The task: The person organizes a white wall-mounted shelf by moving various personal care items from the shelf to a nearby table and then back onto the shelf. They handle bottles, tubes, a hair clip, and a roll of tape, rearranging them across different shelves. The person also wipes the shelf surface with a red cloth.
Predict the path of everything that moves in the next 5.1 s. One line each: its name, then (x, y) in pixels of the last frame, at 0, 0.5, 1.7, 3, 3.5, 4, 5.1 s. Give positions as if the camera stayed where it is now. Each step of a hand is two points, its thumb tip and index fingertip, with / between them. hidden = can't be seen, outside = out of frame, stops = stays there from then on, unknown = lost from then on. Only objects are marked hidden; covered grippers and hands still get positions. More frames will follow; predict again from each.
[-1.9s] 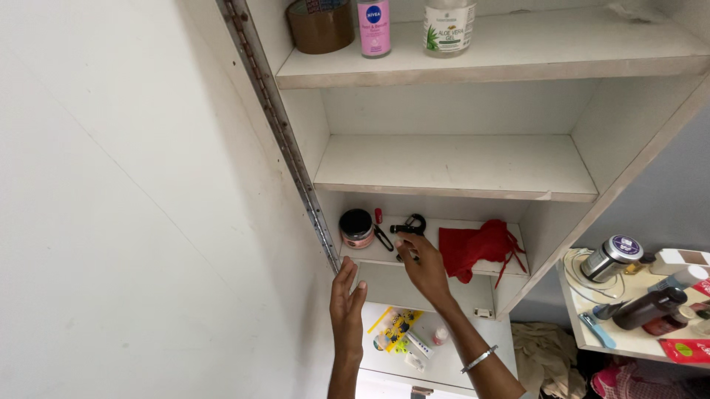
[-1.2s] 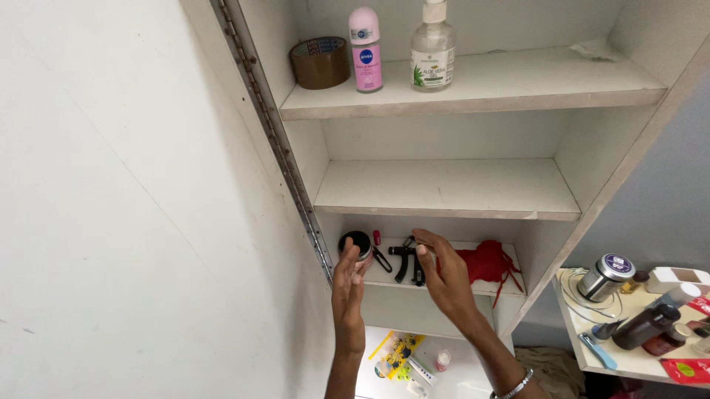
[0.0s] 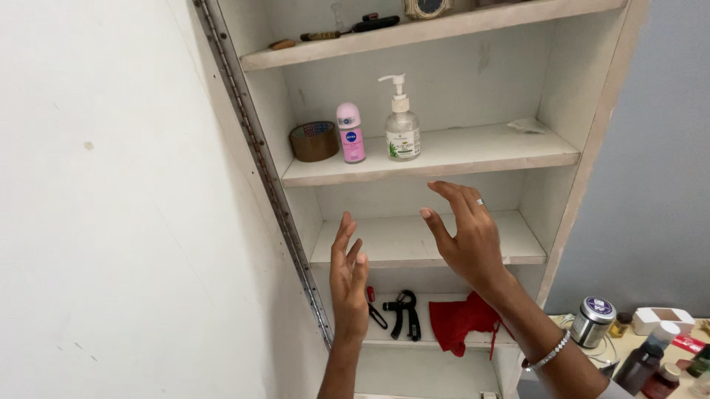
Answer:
clear aloe vera pump bottle: (403, 130) (403, 130) (397, 128) (410, 148) (422, 245) (419, 308) (405, 329)
left hand: (363, 254)/(355, 222) (382, 221)/(358, 185) (366, 188)/(351, 167) (369, 201)/(343, 167) (379, 272)/(356, 241) (381, 317)/(366, 291) (366, 346)/(352, 326)
right hand: (423, 211)/(432, 188) (420, 160)/(429, 140) (384, 153)/(411, 114) (393, 170)/(424, 130) (403, 268)/(437, 229) (404, 327)/(432, 293) (403, 352)/(413, 316)

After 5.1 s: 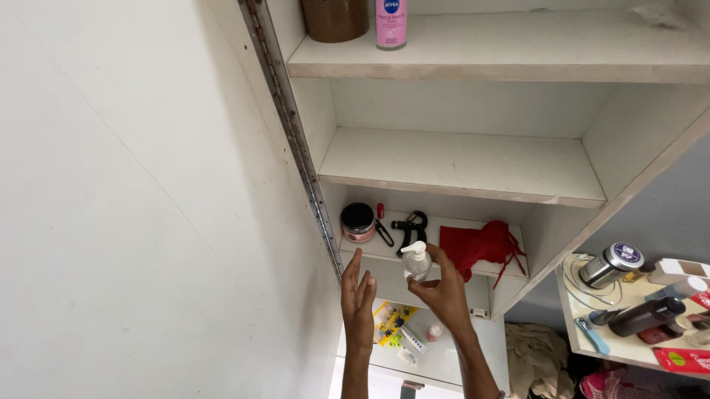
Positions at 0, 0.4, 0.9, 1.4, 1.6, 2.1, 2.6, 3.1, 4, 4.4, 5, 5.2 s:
clear aloe vera pump bottle: (416, 263) (408, 253) (387, 229) (363, 205) (358, 202) (356, 201) (358, 214) stops
left hand: (373, 278)/(359, 254) (370, 271)/(357, 249) (357, 255)/(347, 236) (353, 246)/(343, 228) (353, 245)/(342, 228) (355, 248)/(345, 229) (352, 254)/(340, 234) (354, 253)/(341, 230) (354, 227)/(341, 191) (367, 199)/(352, 157) (379, 156)/(351, 107) (384, 142)/(348, 92)
right hand: (410, 283)/(426, 247) (401, 272)/(412, 238) (376, 243)/(391, 224) (355, 217)/(369, 197) (352, 216)/(364, 194) (347, 216)/(361, 193) (358, 232)/(378, 200) (388, 224)/(383, 211) (416, 189)/(412, 164) (427, 162)/(426, 132) (428, 136)/(440, 94) (425, 118)/(439, 73)

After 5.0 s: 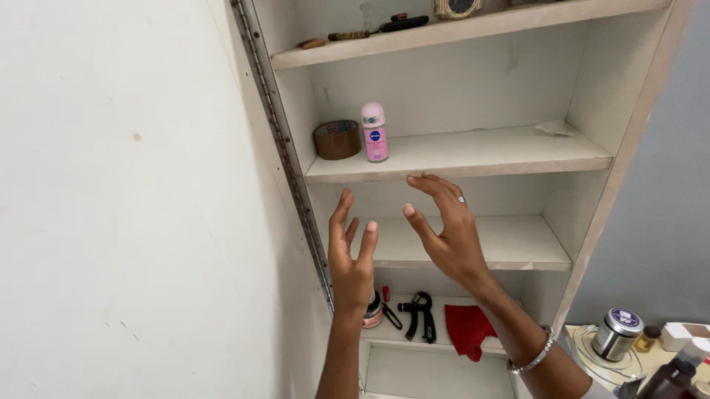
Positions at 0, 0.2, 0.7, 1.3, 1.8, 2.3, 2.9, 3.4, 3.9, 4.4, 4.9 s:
pink Nivea roll-on deodorant: (375, 132) (375, 132) (375, 132) (375, 132) (372, 135) (372, 142) (381, 213) (383, 275) (392, 306) (400, 324) (398, 327)
left hand: (372, 225)/(351, 194) (375, 215)/(349, 185) (372, 199)/(342, 170) (374, 214)/(345, 184) (374, 224)/(348, 197) (379, 240)/(354, 213) (377, 284)/(356, 261) (384, 317)/(362, 292) (379, 344)/(360, 323) (380, 354)/(363, 334) (377, 345)/(362, 331)
right hand: (405, 210)/(411, 183) (402, 198)/(408, 170) (390, 172)/(394, 150) (377, 158)/(391, 120) (365, 155)/(386, 131) (369, 164)/(382, 134) (377, 235)/(389, 202) (382, 293)/(392, 262) (391, 323)/(400, 295) (396, 337)/(407, 315) (394, 340)/(405, 321)

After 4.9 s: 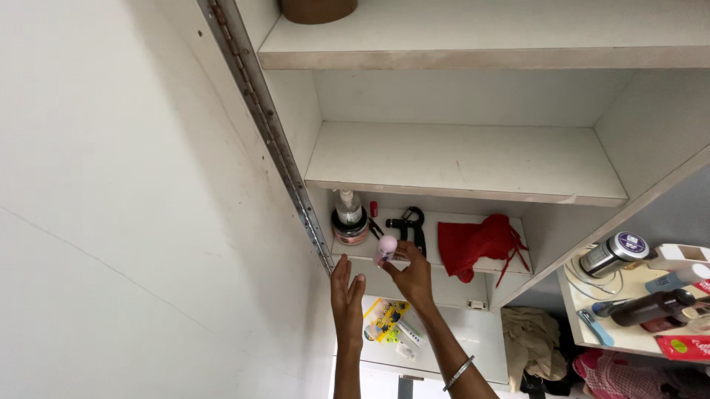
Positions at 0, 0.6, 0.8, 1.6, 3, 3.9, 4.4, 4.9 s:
pink Nivea roll-on deodorant: (385, 249) (377, 237) (379, 234) (374, 242) stops
roll of brown packing tape: (318, 9) (318, 9) (318, 9) (318, 9) (318, 9) (318, 9) (318, 9) outside
left hand: (362, 276)/(344, 257) (368, 278)/(344, 258) (367, 279)/(344, 258) (375, 283)/(350, 264) (342, 259)/(321, 211) (303, 210)/(294, 148) (314, 215)/(306, 161) (325, 232)/(313, 181)
right hand: (380, 263)/(393, 243) (377, 253)/(388, 234) (377, 249)/(389, 232) (389, 250)/(396, 233) (422, 219)/(410, 179) (357, 65)/(364, 1) (326, 5)/outside (329, 11)/outside

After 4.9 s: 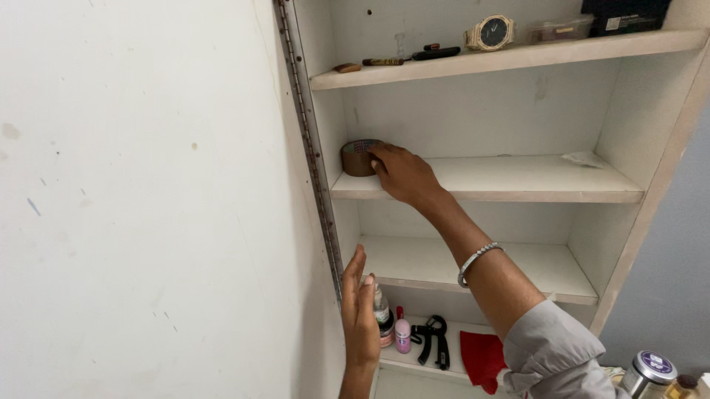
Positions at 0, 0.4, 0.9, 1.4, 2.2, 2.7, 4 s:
roll of brown packing tape: (362, 157) (364, 157) (370, 152) (366, 171) (380, 246) (387, 302) (426, 366)
left hand: (368, 279)/(362, 250) (366, 285)/(363, 258) (366, 284)/(365, 259) (366, 286)/(368, 261) (351, 304)/(353, 282) (355, 329)/(360, 311) (394, 370)/(396, 362)
right hand: (377, 162)/(373, 151) (373, 163)/(376, 158) (377, 162)/(380, 160) (377, 179)/(380, 166) (398, 259)/(395, 246) (407, 320)/(403, 306) (444, 392)/(442, 377)

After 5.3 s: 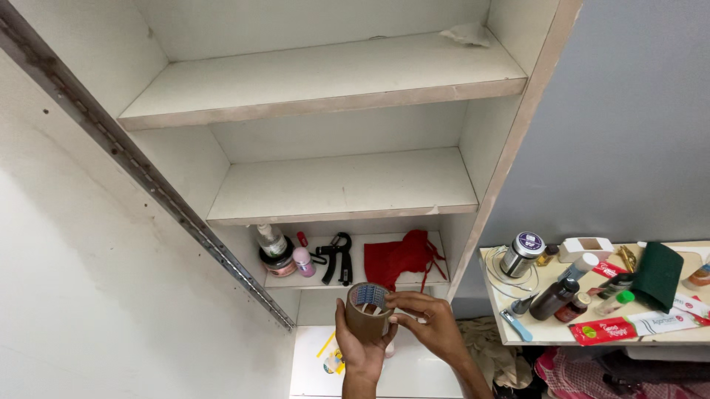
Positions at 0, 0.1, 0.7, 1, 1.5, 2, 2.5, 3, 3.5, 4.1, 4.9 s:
roll of brown packing tape: (368, 310) (371, 312) (346, 298) (337, 297) (343, 300) (359, 319) (387, 366) (391, 380) (395, 394) (380, 394) outside
red cloth with strings: (399, 258) (399, 258) (399, 258) (396, 263) (402, 254) (427, 268) (419, 336) (389, 378) (383, 367) (380, 373) (405, 377)
left hand: (337, 305)/(366, 295) (340, 308)/(368, 298) (318, 299)/(332, 294) (308, 293)/(323, 292) (312, 295)/(333, 291) (335, 322)/(340, 312) (374, 368)/(365, 352) (361, 361)/(369, 359) (370, 363)/(382, 365) (360, 365)/(377, 380) (379, 348)/(400, 371)
right hand: (391, 319)/(387, 303) (393, 321)/(388, 304) (386, 291)/(391, 272) (380, 272)/(400, 243) (404, 259)/(411, 248) (437, 283)/(433, 271) (451, 344)/(427, 332) (398, 383)/(391, 349) (406, 375)/(384, 356) (395, 375)/(379, 351) (420, 376)/(403, 355)

